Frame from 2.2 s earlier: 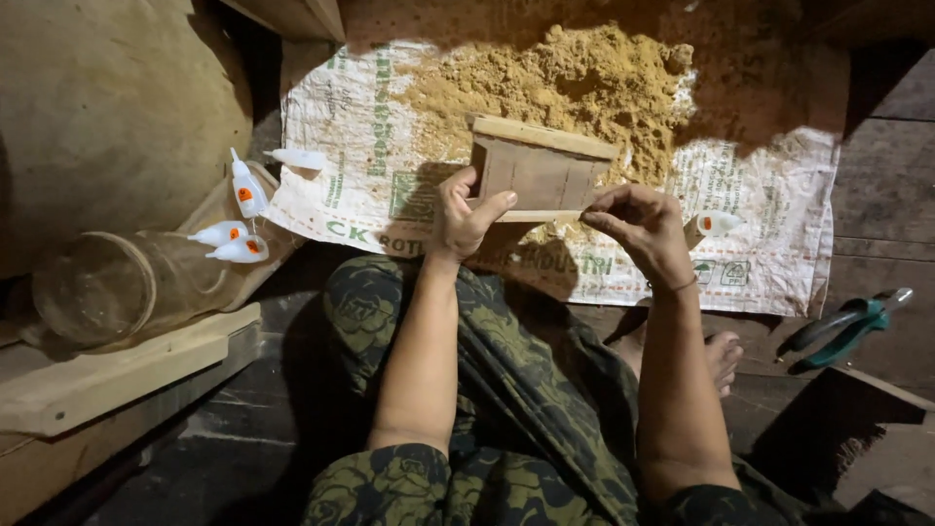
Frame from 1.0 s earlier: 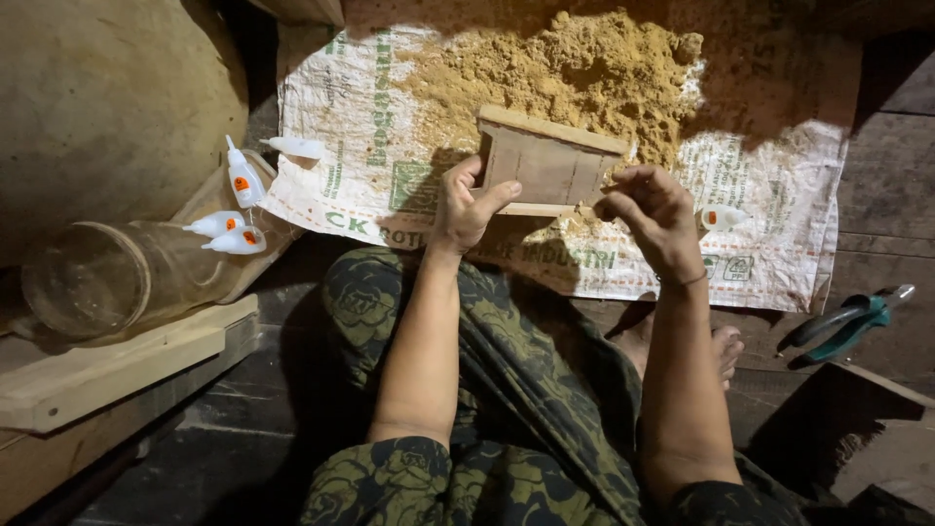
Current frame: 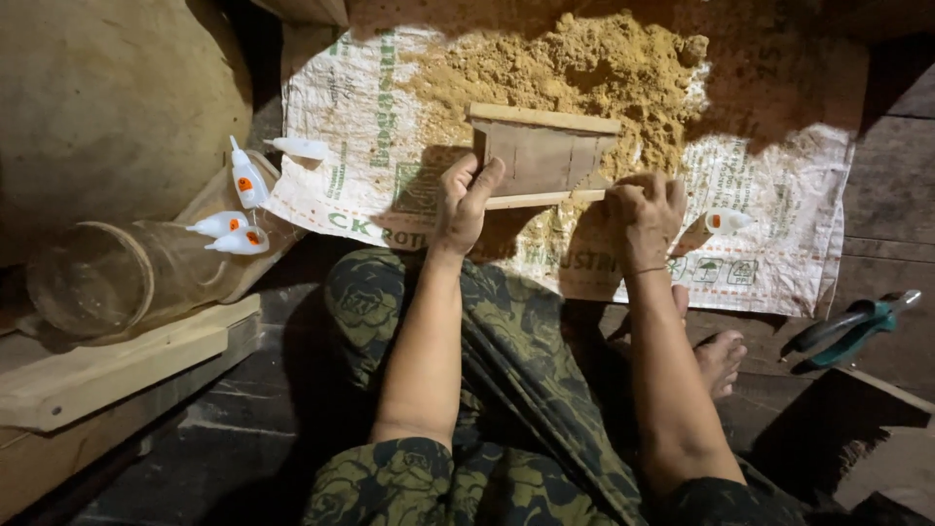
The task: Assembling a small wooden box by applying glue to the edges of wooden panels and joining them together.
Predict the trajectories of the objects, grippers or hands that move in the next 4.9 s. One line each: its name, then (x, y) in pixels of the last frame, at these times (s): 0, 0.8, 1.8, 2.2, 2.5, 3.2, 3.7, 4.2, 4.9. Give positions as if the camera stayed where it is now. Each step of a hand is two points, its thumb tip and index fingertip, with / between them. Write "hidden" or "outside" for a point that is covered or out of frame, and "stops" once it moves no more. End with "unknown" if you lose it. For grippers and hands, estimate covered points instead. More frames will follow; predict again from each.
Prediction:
small wooden box: (541, 156) (551, 162) (538, 147) (539, 150) (542, 149) (545, 149) (541, 140) (557, 148) (558, 148)
left hand: (498, 161)/(494, 186) (507, 165)/(500, 192) (497, 154)/(508, 166) (499, 157)/(513, 160) (500, 153)/(517, 155) (507, 159)/(523, 153) (496, 156)/(510, 139) (503, 157)/(495, 142) (510, 162)/(502, 145)
right hand: (610, 192)/(613, 189) (592, 208)/(617, 186) (617, 193)/(622, 195) (577, 177)/(583, 182) (534, 207)/(549, 168) (542, 206)/(552, 177) (612, 193)/(614, 189) (588, 179)/(597, 186) (540, 208)/(551, 177)

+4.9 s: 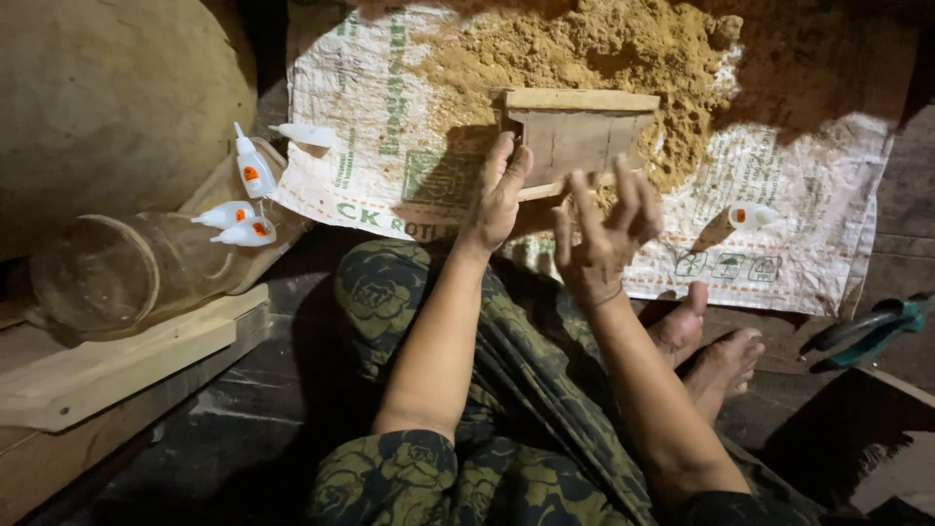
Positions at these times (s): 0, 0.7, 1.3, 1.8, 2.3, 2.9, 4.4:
small wooden box: (577, 142) (558, 128) (577, 140) (580, 142) (581, 139) (572, 135) (585, 144)
left hand: (526, 157)/(517, 137) (480, 148)/(480, 122) (491, 159)/(502, 129) (501, 155)/(508, 133) (498, 152)/(514, 134) (489, 157)/(498, 129) (493, 159)/(520, 134)
right hand: (556, 206)/(569, 173) (618, 183)/(638, 167) (603, 180)/(606, 186) (549, 216)/(557, 174) (520, 214)/(511, 191) (617, 190)/(624, 180) (513, 227)/(514, 193)

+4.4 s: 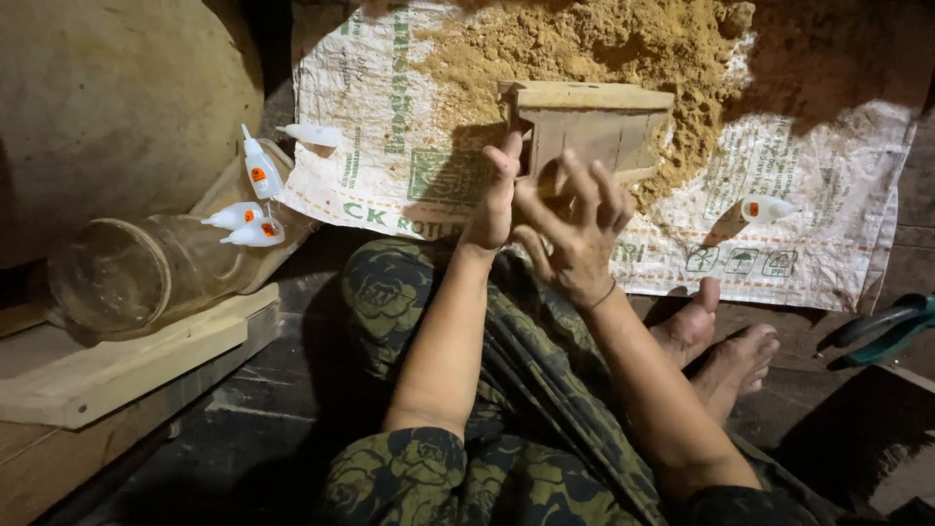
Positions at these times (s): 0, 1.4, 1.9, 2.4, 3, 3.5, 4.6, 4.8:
left hand: (495, 155)/(523, 128) (494, 159)/(512, 133) (488, 148)/(518, 126) (480, 157)/(500, 129) (491, 162)/(513, 132) (496, 156)/(512, 130) (518, 164)/(523, 136) (517, 166)/(517, 136)
right hand: (515, 223)/(517, 189) (552, 212)/(555, 175) (519, 218)/(516, 184) (635, 195)/(642, 191) (635, 199)/(649, 192) (650, 196)/(665, 174) (619, 182)/(661, 165) (617, 184)/(659, 165)

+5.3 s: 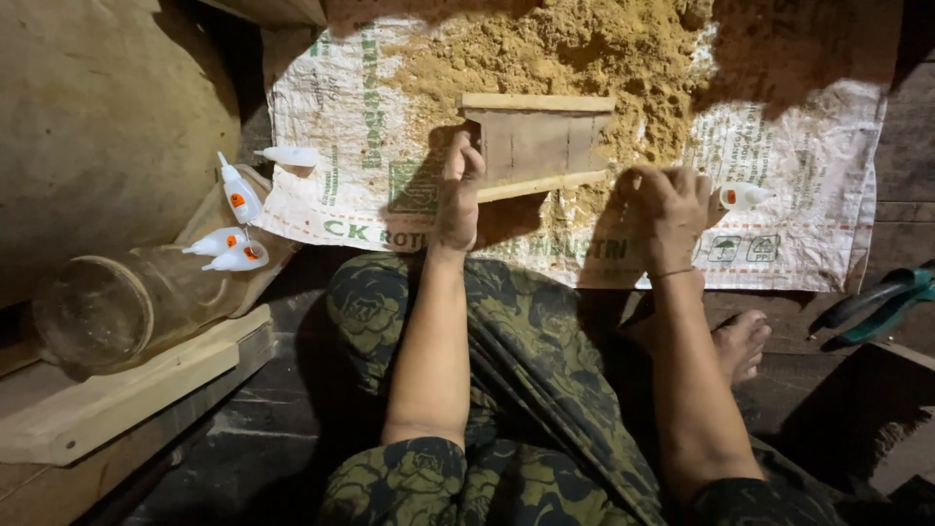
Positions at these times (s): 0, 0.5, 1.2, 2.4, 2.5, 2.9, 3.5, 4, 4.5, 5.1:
small wooden box: (536, 145) (547, 150) (556, 157) (561, 170) (555, 169) (541, 156) (539, 156) (542, 163) (555, 167) (556, 166)
left hand: (474, 159)/(474, 134) (472, 156)/(472, 134) (477, 154)/(482, 136) (497, 163)/(493, 142) (501, 168)/(501, 145) (487, 164)/(506, 179) (479, 156)/(497, 137) (478, 157)/(504, 135) (482, 166)/(507, 157) (488, 173)/(497, 146)
right hand: (630, 186)/(637, 173) (626, 193)/(628, 193) (608, 202)/(620, 184) (625, 188)/(647, 161) (618, 188)/(635, 165) (549, 228)/(546, 193) (617, 193)/(614, 193) (600, 198)/(609, 194) (600, 192)/(615, 184) (595, 180)/(617, 163)

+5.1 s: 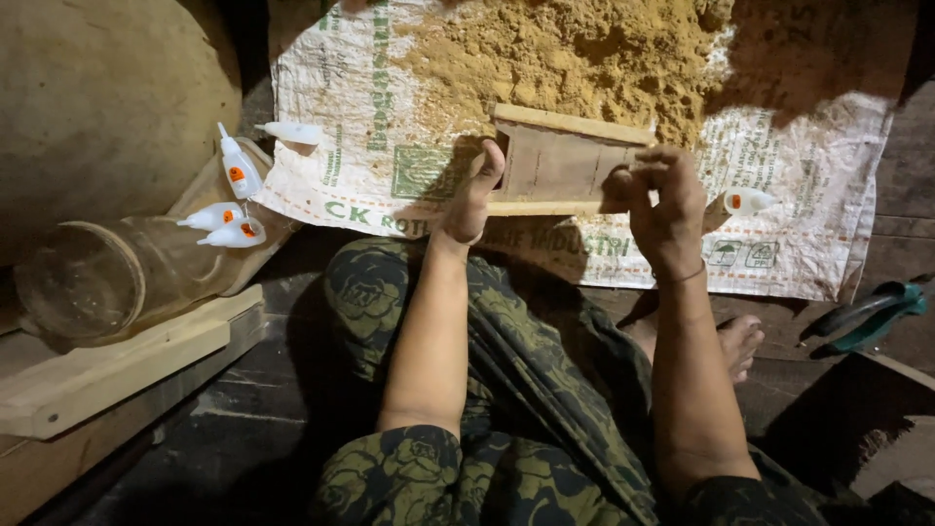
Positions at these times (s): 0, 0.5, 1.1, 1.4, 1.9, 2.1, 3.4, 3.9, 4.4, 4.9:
small wooden box: (567, 161) (560, 156) (556, 156) (560, 161) (564, 162) (561, 160) (546, 152) stops
left hand: (498, 163)/(508, 137) (504, 152)/(508, 121) (496, 144)/(508, 114) (505, 148)/(514, 120) (498, 153)/(508, 121) (491, 152)/(506, 126) (489, 139)/(514, 106) (483, 139)/(509, 107) (478, 138)/(499, 109) (478, 131)/(489, 103)
right hand: (608, 176)/(632, 161) (651, 176)/(653, 161) (620, 191)/(625, 190) (608, 200)/(624, 188) (624, 183)/(638, 171) (609, 197)/(636, 170) (542, 201)/(544, 186) (547, 218)/(548, 187) (543, 224)/(541, 195) (541, 221)/(540, 189)

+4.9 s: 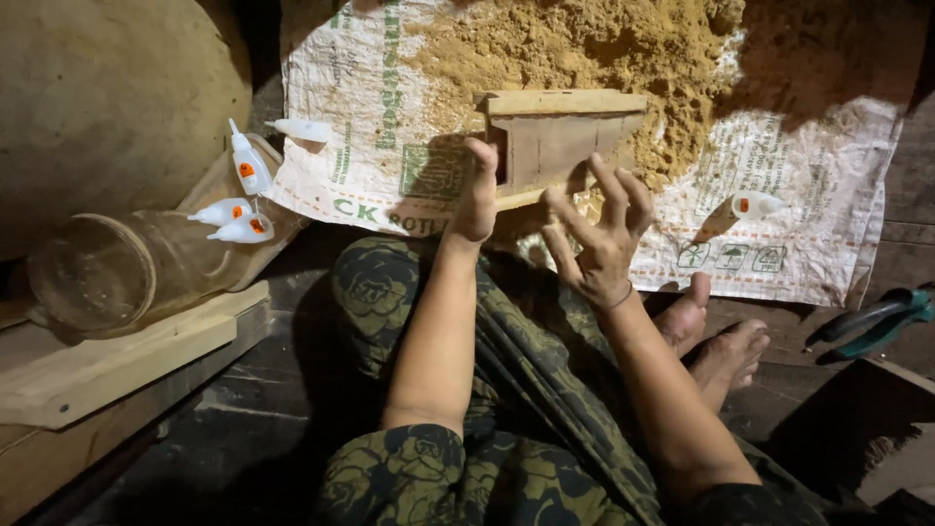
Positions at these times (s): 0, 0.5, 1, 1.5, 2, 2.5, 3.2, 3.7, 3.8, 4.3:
small wooden box: (561, 146) (559, 147) (541, 132) (546, 131) (545, 131) (552, 133) stops
small white glue bottle: (754, 206) (754, 206) (754, 206) (733, 185) (545, 215) (520, 225) stops
left hand: (489, 128)/(499, 101) (488, 123)/(501, 104) (461, 143)/(488, 157) (458, 139)/(503, 137) (443, 120)/(473, 110) (448, 132)/(479, 121) (454, 130)/(479, 119) stops
right hand: (549, 219)/(549, 187) (542, 223)/(538, 200) (758, 234)/(795, 208) (714, 185)/(718, 178) (550, 225)/(558, 203) (535, 228)/(534, 216) (532, 232)/(529, 221) stops

